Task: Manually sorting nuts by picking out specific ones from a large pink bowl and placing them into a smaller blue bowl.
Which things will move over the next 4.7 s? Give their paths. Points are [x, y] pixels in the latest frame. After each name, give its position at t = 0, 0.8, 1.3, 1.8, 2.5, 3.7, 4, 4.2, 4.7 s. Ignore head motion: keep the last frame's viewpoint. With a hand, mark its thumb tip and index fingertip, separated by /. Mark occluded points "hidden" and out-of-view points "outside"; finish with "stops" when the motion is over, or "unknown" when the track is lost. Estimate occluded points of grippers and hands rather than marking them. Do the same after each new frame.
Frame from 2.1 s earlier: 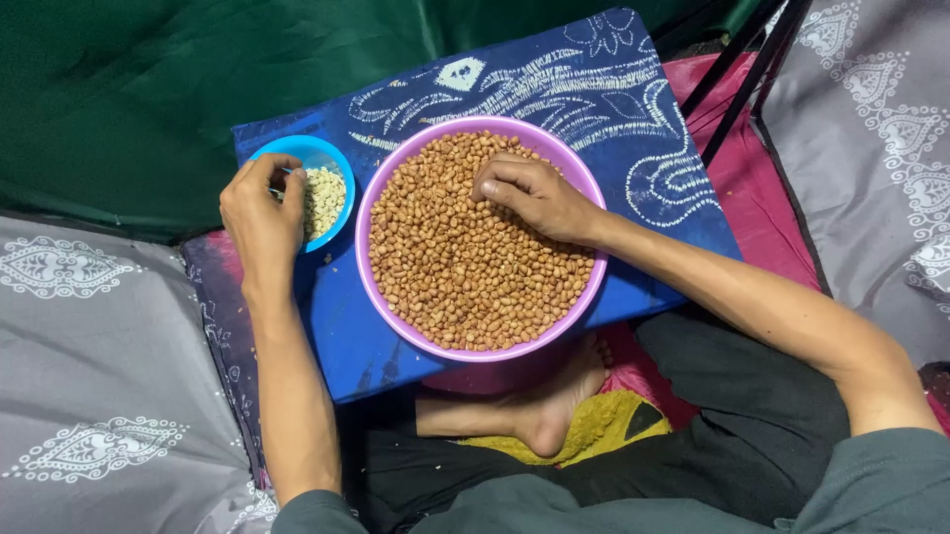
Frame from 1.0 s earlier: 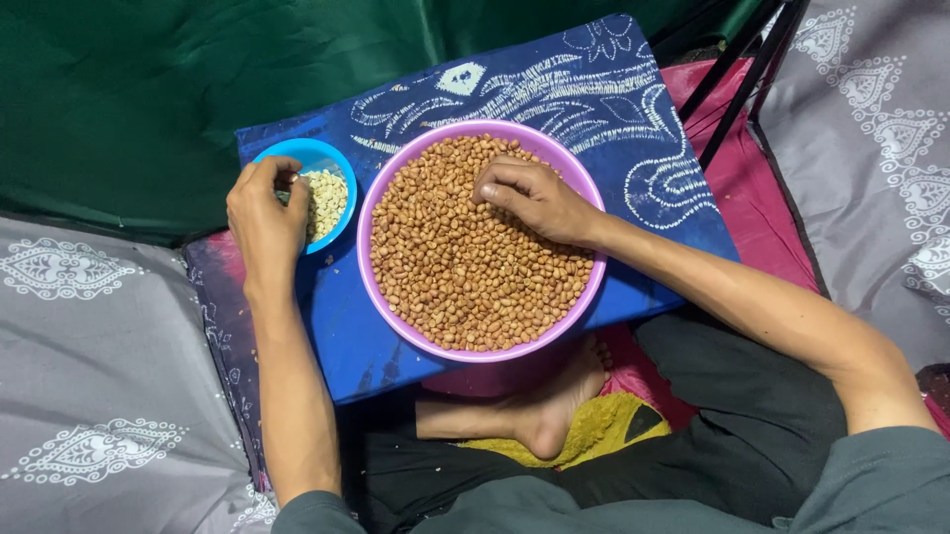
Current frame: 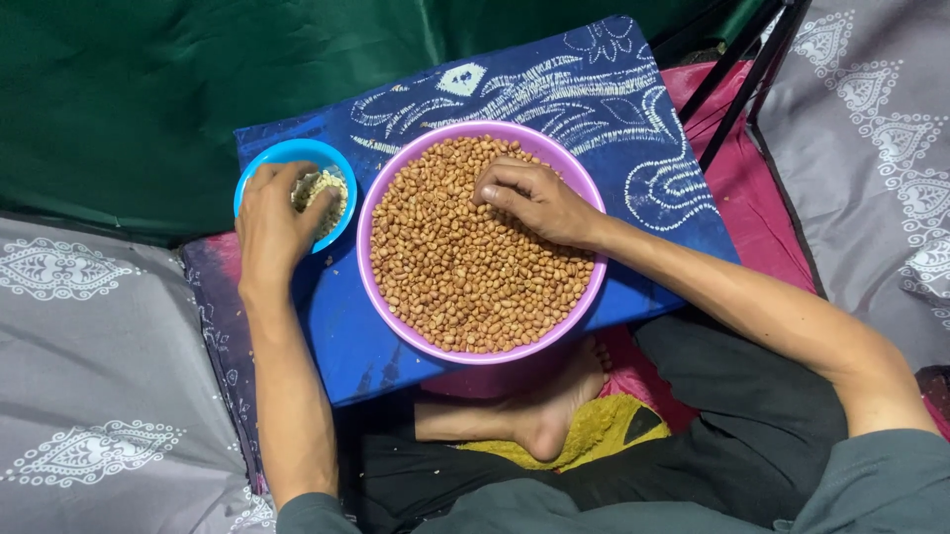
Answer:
left hand: [331, 194]/[315, 173] [332, 215]/[317, 185] [317, 204]/[320, 189] [329, 199]/[315, 179] [318, 197]/[315, 180] [312, 186]/[310, 174] [319, 185]/[316, 180] [324, 192]/[319, 179] [433, 213]/[430, 177]

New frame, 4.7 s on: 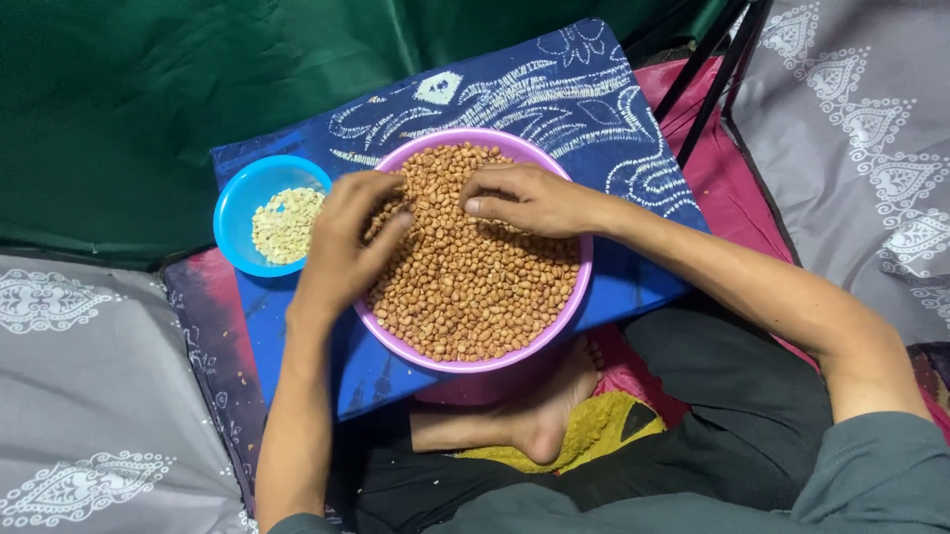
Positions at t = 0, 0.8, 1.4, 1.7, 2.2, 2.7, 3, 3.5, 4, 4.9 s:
handful of brown peanuts: hidden hidden [504, 210] [500, 215] [500, 218] [497, 211] [503, 207] [484, 206] hidden hidden
left hand: [411, 218]/[406, 181] [431, 216]/[434, 187] [481, 244]/[472, 196] [477, 238]/[474, 221] [476, 235]/[478, 229] [430, 222]/[431, 217] [337, 179]/[337, 178] [265, 192]/[259, 187] [401, 225]/[401, 203] [467, 265]/[469, 217]
right hand: [471, 203]/[465, 211] [513, 184]/[515, 185] [492, 183]/[479, 196] [488, 189]/[481, 198] [490, 188]/[474, 196] [490, 183]/[478, 192] [495, 169]/[482, 181] [482, 154]/[453, 183] [511, 185]/[519, 204] [488, 189]/[478, 212]

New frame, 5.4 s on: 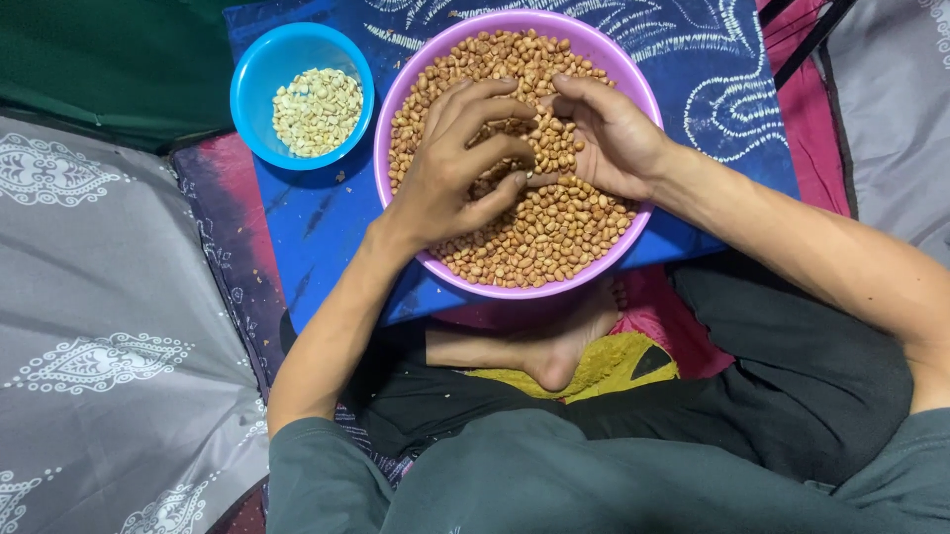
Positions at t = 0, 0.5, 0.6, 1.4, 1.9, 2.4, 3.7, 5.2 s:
handful of brown peanuts: [551, 142] [555, 134] [558, 123] hidden hidden hidden hidden hidden
left hand: [523, 180]/[524, 164] [519, 170]/[510, 166] [504, 162]/[502, 150] [478, 154]/[499, 136] [474, 154]/[498, 134] [478, 150]/[496, 134] [323, 75]/[317, 60] [447, 130]/[484, 84]
right hand: [564, 82]/[530, 103] [569, 79]/[543, 104] [573, 71]/[536, 96] [550, 142]/[532, 143] [523, 219]/[524, 210] [520, 217]/[521, 206] [588, 76]/[576, 66] [516, 93]/[487, 118]

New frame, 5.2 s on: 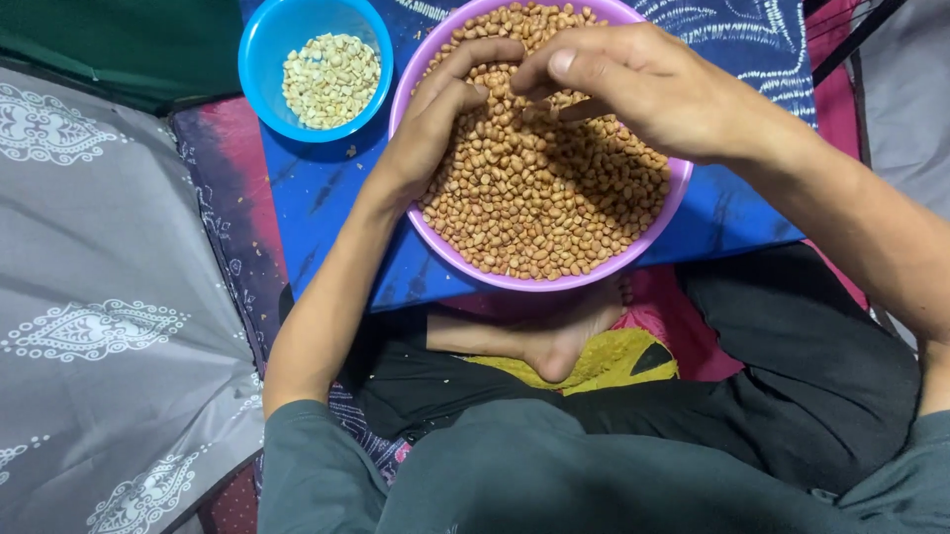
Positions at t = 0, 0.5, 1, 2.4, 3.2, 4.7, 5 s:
left hand: [475, 101]/[518, 53] [479, 110]/[515, 55] [478, 111]/[509, 55] [531, 153]/[502, 165] [466, 86]/[492, 87] [479, 69]/[511, 49] [470, 66]/[498, 53]
right hand: [562, 63]/[523, 90] [581, 202]/[573, 187] [564, 150]/[567, 141] [375, 41]/[349, 25] [539, 152]/[545, 124] [600, 49]/[573, 57] [562, 28]/[541, 8]

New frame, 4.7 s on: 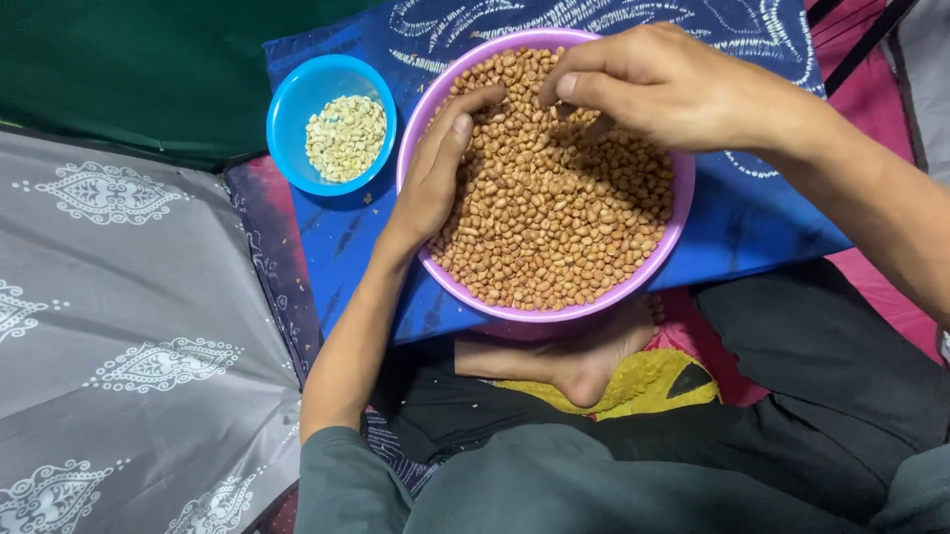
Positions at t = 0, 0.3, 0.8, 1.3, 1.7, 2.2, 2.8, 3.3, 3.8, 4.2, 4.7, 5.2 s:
pale peeled peanut piece: hidden hidden hidden hidden hidden hidden [561, 84] [555, 95] [414, 97] hidden hidden hidden
left hand: [463, 121]/[499, 94] [456, 118]/[486, 100] [468, 125]/[491, 93] [465, 125]/[495, 99] [503, 189]/[522, 135] [480, 162]/[506, 136] [469, 201]/[480, 186] [482, 188]/[484, 179] [479, 171]/[492, 113] [472, 189]/[491, 119] [462, 182]/[486, 155] [471, 181]/[490, 152]
right hand: [575, 90]/[555, 97] [545, 70]/[525, 52] [525, 87]/[508, 122] [519, 111]/[490, 102] [608, 125]/[579, 118] [556, 153]/[548, 135] [570, 90]/[589, 84] [563, 101]/[577, 93] [429, 101]/[430, 94] [471, 168]/[465, 166] [530, 194]/[510, 185] [528, 181]/[499, 172]

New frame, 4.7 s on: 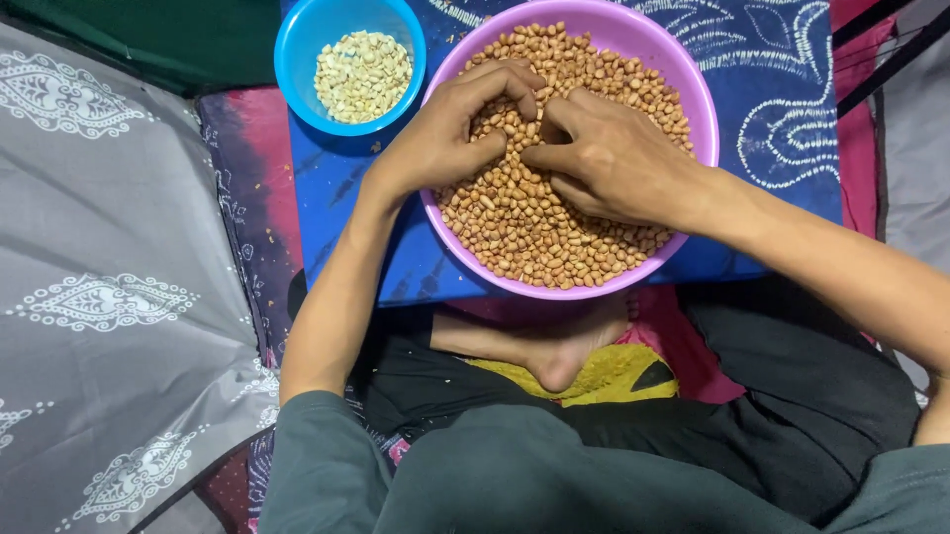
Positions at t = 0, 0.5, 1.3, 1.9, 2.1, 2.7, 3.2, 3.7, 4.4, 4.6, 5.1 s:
left hand: [487, 147]/[519, 121] [499, 147]/[525, 118] [525, 146]/[549, 64] [517, 157]/[548, 59] [515, 159]/[551, 52] [511, 123]/[514, 91] [514, 126]/[516, 107] [523, 130]/[520, 106] [526, 116]/[528, 99] [509, 92]/[522, 69] [516, 140]/[469, 60]
right hand: [551, 172]/[531, 159] [553, 157]/[523, 143] [531, 154]/[538, 144] [536, 160]/[547, 140] [540, 161]/[544, 143] [427, 61]/[438, 48] [328, 72]/[326, 48] [342, 64]/[331, 48] [377, 10]/[367, 10] [532, 7]/[529, 6] outside/[630, 26]

